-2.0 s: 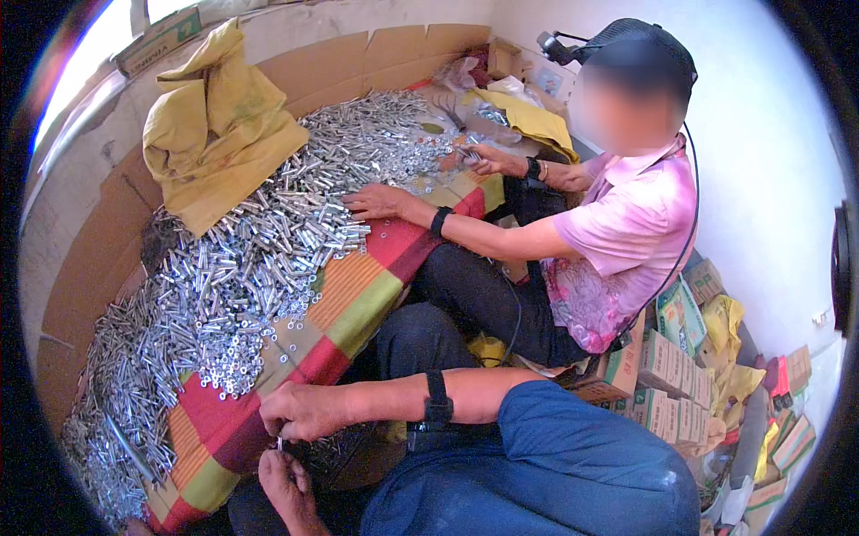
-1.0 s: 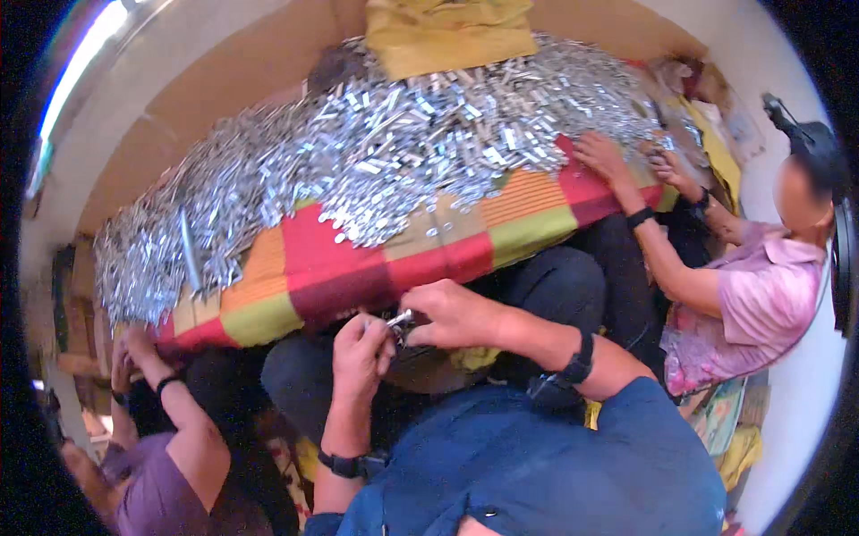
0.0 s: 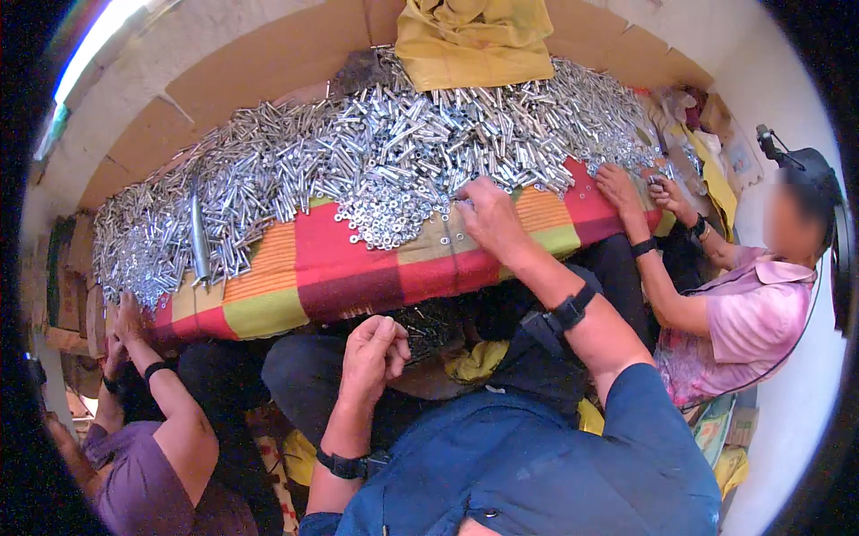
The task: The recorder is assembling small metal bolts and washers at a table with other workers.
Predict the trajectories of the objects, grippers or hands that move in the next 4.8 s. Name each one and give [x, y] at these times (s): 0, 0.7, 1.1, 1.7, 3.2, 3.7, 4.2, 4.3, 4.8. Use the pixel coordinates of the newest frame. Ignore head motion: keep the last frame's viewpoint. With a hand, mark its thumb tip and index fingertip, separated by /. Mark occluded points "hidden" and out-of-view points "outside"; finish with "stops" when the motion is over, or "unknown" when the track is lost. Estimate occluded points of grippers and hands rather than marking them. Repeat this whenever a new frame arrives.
silver threaded bolt: hidden hidden [390, 322] [388, 318] [398, 323] [410, 329] [411, 331] [408, 328] [404, 313]
slotted metal sleeve: hidden hidden hidden [411, 282] [408, 315] [412, 326] [415, 328] [411, 325] [402, 316]
left hand: [390, 319]/[401, 336] [394, 321]/[405, 329] [395, 321]/[406, 327] [395, 319]/[408, 325] [405, 326]/[414, 331] [416, 337]/[422, 335] [401, 324]/[416, 345] [397, 323]/[412, 344] [390, 318]/[401, 339]
right hand: [464, 203]/[466, 199] [463, 205]/[465, 197] [458, 206]/[461, 196] [416, 292]/[407, 279] [423, 308]/[415, 303] [418, 314]/[418, 314] [423, 321]/[421, 319] [418, 318]/[416, 318] [423, 232]/[427, 226]

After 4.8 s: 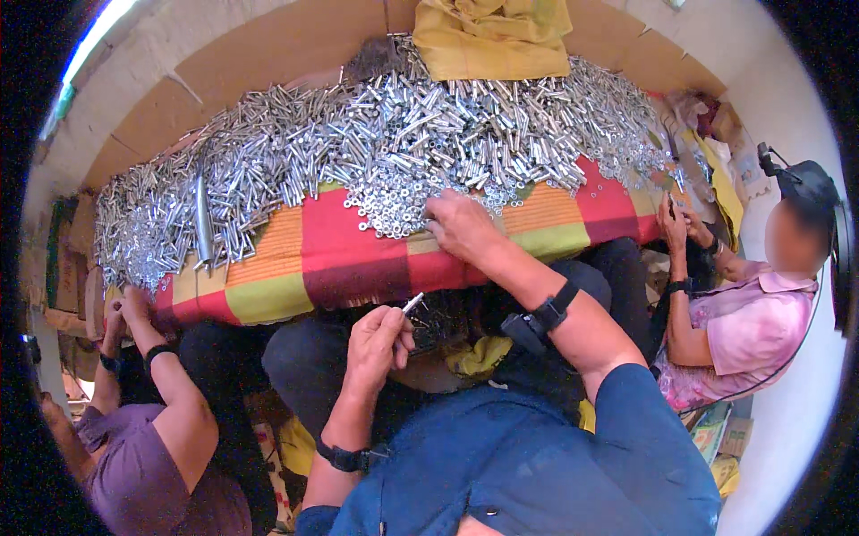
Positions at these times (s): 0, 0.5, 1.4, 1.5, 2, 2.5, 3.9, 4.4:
small metal nut and washer: hidden hidden hidden [432, 225] [414, 292] [416, 301] [411, 299] hidden
right hand: [434, 222]/[438, 216] [465, 205]/[468, 203] [457, 206]/[459, 202] [442, 229]/[443, 228] [421, 289]/[413, 288] [424, 294]/[415, 295] [417, 295]/[411, 287] [418, 296]/[422, 302]

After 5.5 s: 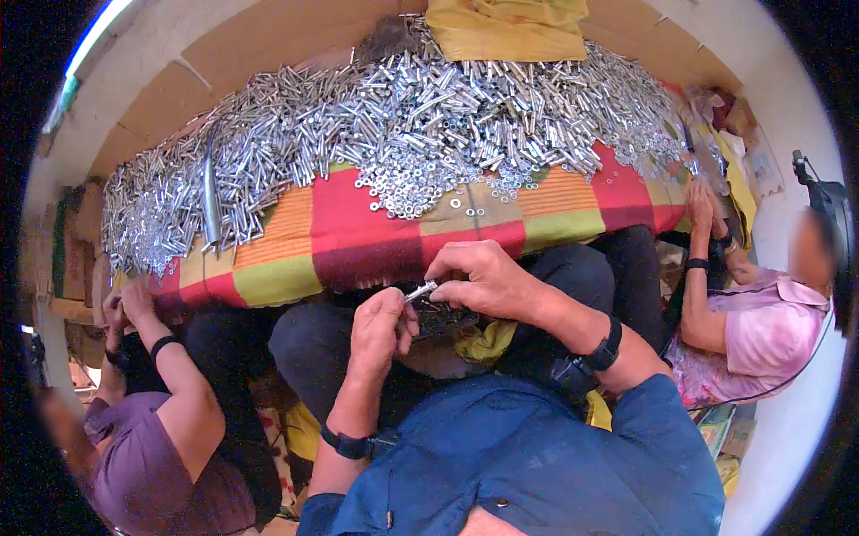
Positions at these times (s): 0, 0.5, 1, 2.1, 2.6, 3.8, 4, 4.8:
left hand: [399, 292]/[408, 314] [411, 310]/[409, 314] [329, 293]/[323, 292] [298, 285]/[299, 283] [292, 295]/[295, 293] [299, 283]/[301, 280] [300, 286]/[303, 281] [310, 299]/[310, 296]
right hand: [438, 291]/[433, 279] [424, 286]/[442, 297] [471, 264]/[468, 248] [519, 185]/[521, 184] [512, 177]/[516, 176] [512, 179]/[516, 176] [520, 185]/[523, 182] [530, 209]/[531, 208]

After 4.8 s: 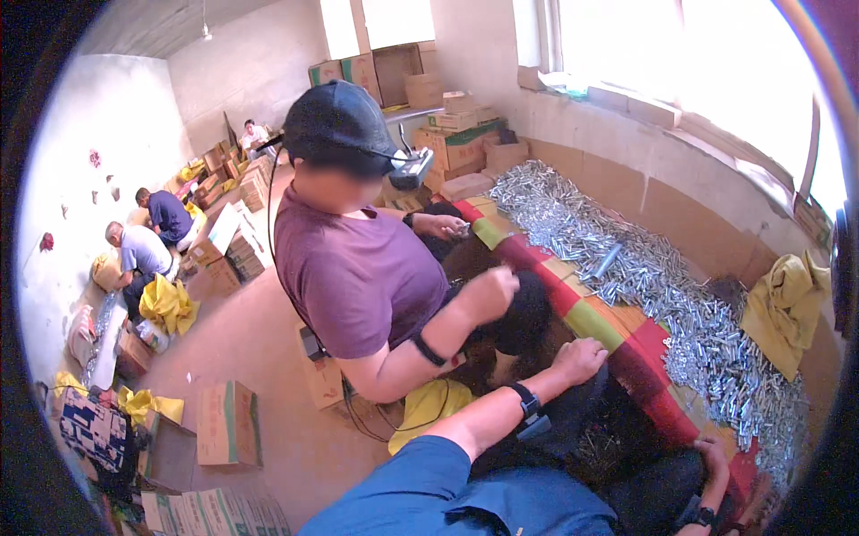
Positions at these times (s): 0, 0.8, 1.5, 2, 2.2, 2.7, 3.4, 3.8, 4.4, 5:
left hand: [604, 352]/[598, 353] [601, 369]/[599, 350] [587, 382]/[587, 357] [602, 362]/[595, 351] [604, 355]/[593, 351] [598, 352]/[588, 347] [595, 349]/[582, 347] [592, 346]/[580, 346] stops

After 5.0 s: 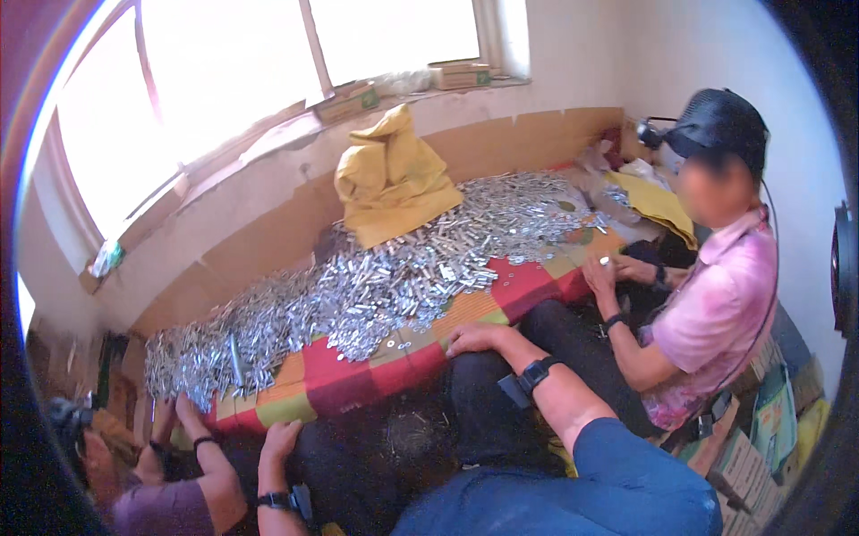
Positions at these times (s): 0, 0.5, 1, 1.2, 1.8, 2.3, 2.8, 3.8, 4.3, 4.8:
left hand: [298, 422]/[299, 422] [306, 418]/[304, 418] [307, 420]/[305, 420] [308, 417]/[306, 417] [305, 416]/[301, 417] [303, 420]/[303, 425] [311, 425]/[313, 428] [310, 406]/[306, 406] [307, 357]/[304, 353] [320, 335]/[326, 308]
right hand: [450, 357]/[451, 352] [459, 351]/[462, 347] [456, 351]/[457, 349] [461, 350]/[464, 347] [454, 354]/[457, 351] [452, 360]/[454, 357] [457, 352]/[461, 351] [451, 352]/[457, 350] [384, 395]/[383, 388] [393, 405]/[392, 401]

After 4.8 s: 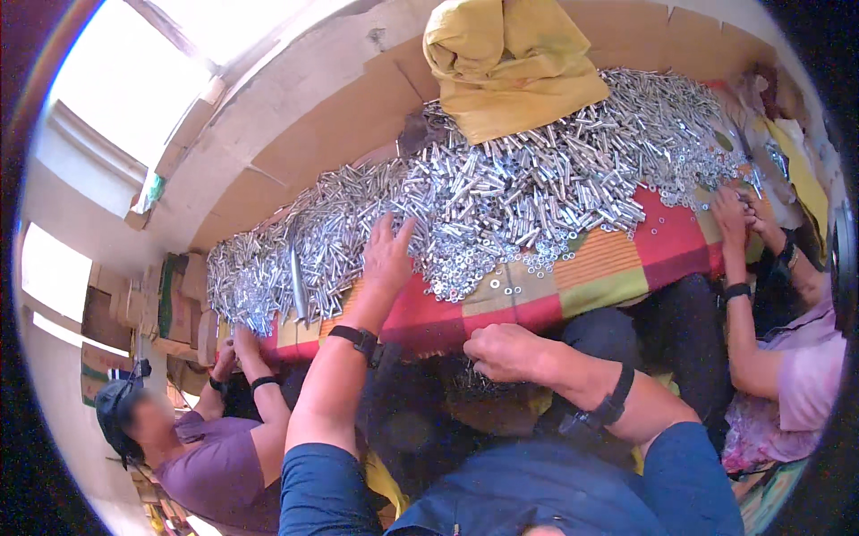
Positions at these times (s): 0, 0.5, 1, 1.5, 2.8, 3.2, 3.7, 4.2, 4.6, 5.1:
handful of silver bolts: hidden hidden hidden hidden [359, 259] [395, 280] [424, 303] [427, 305] [427, 292] [425, 292]
left hand: [400, 254]/[410, 220] [406, 242]/[417, 222] [407, 242]/[416, 233] [402, 246]/[411, 233] [375, 261]/[373, 258] [406, 287]/[407, 283] [429, 312]/[428, 304] [425, 299]/[428, 298] [424, 283]/[427, 285] [418, 281]/[422, 282]
right hand: [481, 365]/[482, 358] [478, 373]/[479, 365] [479, 374]/[480, 365] [478, 375]/[479, 365] [451, 352]/[453, 342] [418, 295]/[434, 260] [425, 339]/[425, 321] [421, 333]/[418, 322] [417, 317]/[410, 300] [417, 313]/[409, 296]

